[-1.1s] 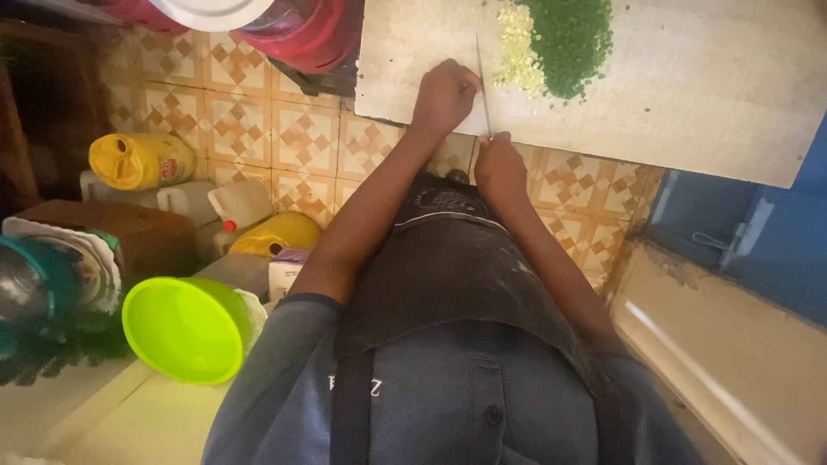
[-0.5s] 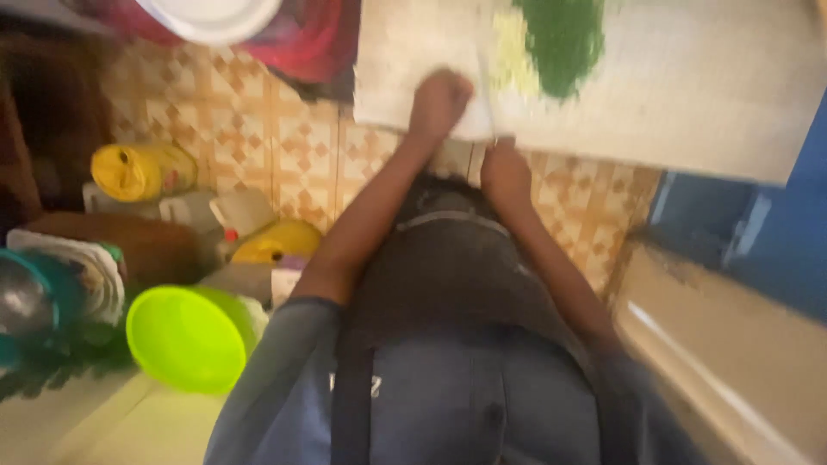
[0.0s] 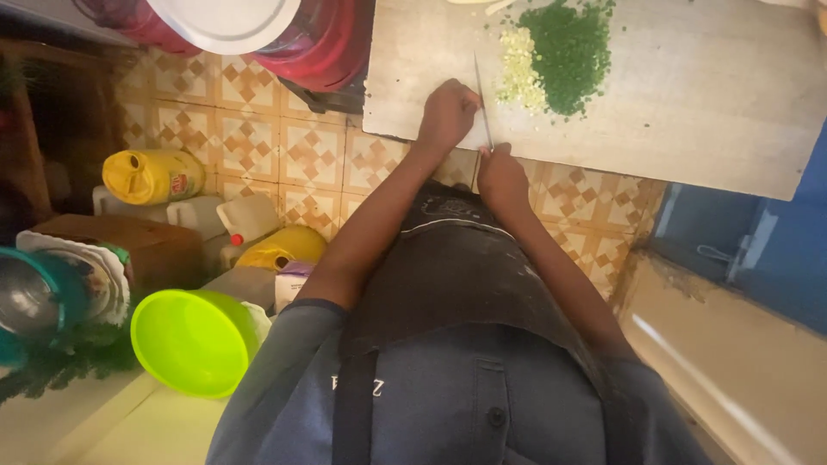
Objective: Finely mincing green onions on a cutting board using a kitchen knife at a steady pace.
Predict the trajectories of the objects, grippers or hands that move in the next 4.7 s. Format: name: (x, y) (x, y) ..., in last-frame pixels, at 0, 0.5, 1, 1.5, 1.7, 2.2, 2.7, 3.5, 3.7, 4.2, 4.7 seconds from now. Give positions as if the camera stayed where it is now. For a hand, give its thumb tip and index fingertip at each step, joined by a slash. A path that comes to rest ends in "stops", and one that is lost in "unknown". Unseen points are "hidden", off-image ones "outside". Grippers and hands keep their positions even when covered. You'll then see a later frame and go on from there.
kitchen knife: (485, 115) (503, 126) (485, 121) (496, 134) (511, 119) (472, 120) (522, 111) (603, 160) (573, 173) (577, 139) (587, 127)
pile of minced white onion: (519, 68) (519, 68) (519, 68) (519, 68) (525, 68) (524, 70) (529, 63) outside stops
left hand: (467, 104)/(477, 111) (472, 105)/(478, 113) (470, 99)/(475, 108) (465, 101)/(467, 114) (469, 100)/(477, 111) (432, 108)/(437, 98) (447, 115)/(448, 102) (555, 79)/(577, 74) (571, 50)/(565, 55) (501, 8)/outside (488, 34)/(492, 4)
right hand: (485, 149)/(494, 159) (504, 158)/(512, 161) (488, 153)/(496, 163) (498, 170)/(509, 174) (511, 150)/(521, 157) (486, 156)/(494, 158) (529, 157)/(537, 155) (600, 194)/(606, 194) (577, 207)/(585, 202) (588, 172)/(600, 163) (606, 163)/(615, 146)

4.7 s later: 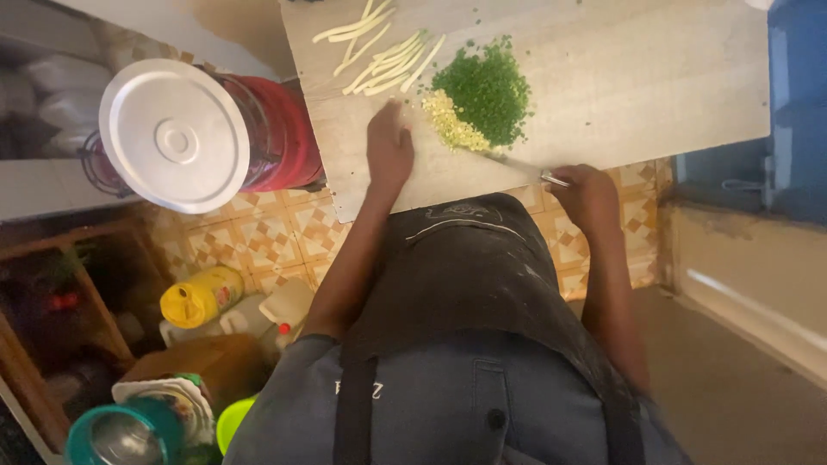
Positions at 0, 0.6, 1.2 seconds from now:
left hand: (403, 126)/(396, 103) (397, 92)/(396, 67) (386, 72)/(394, 49)

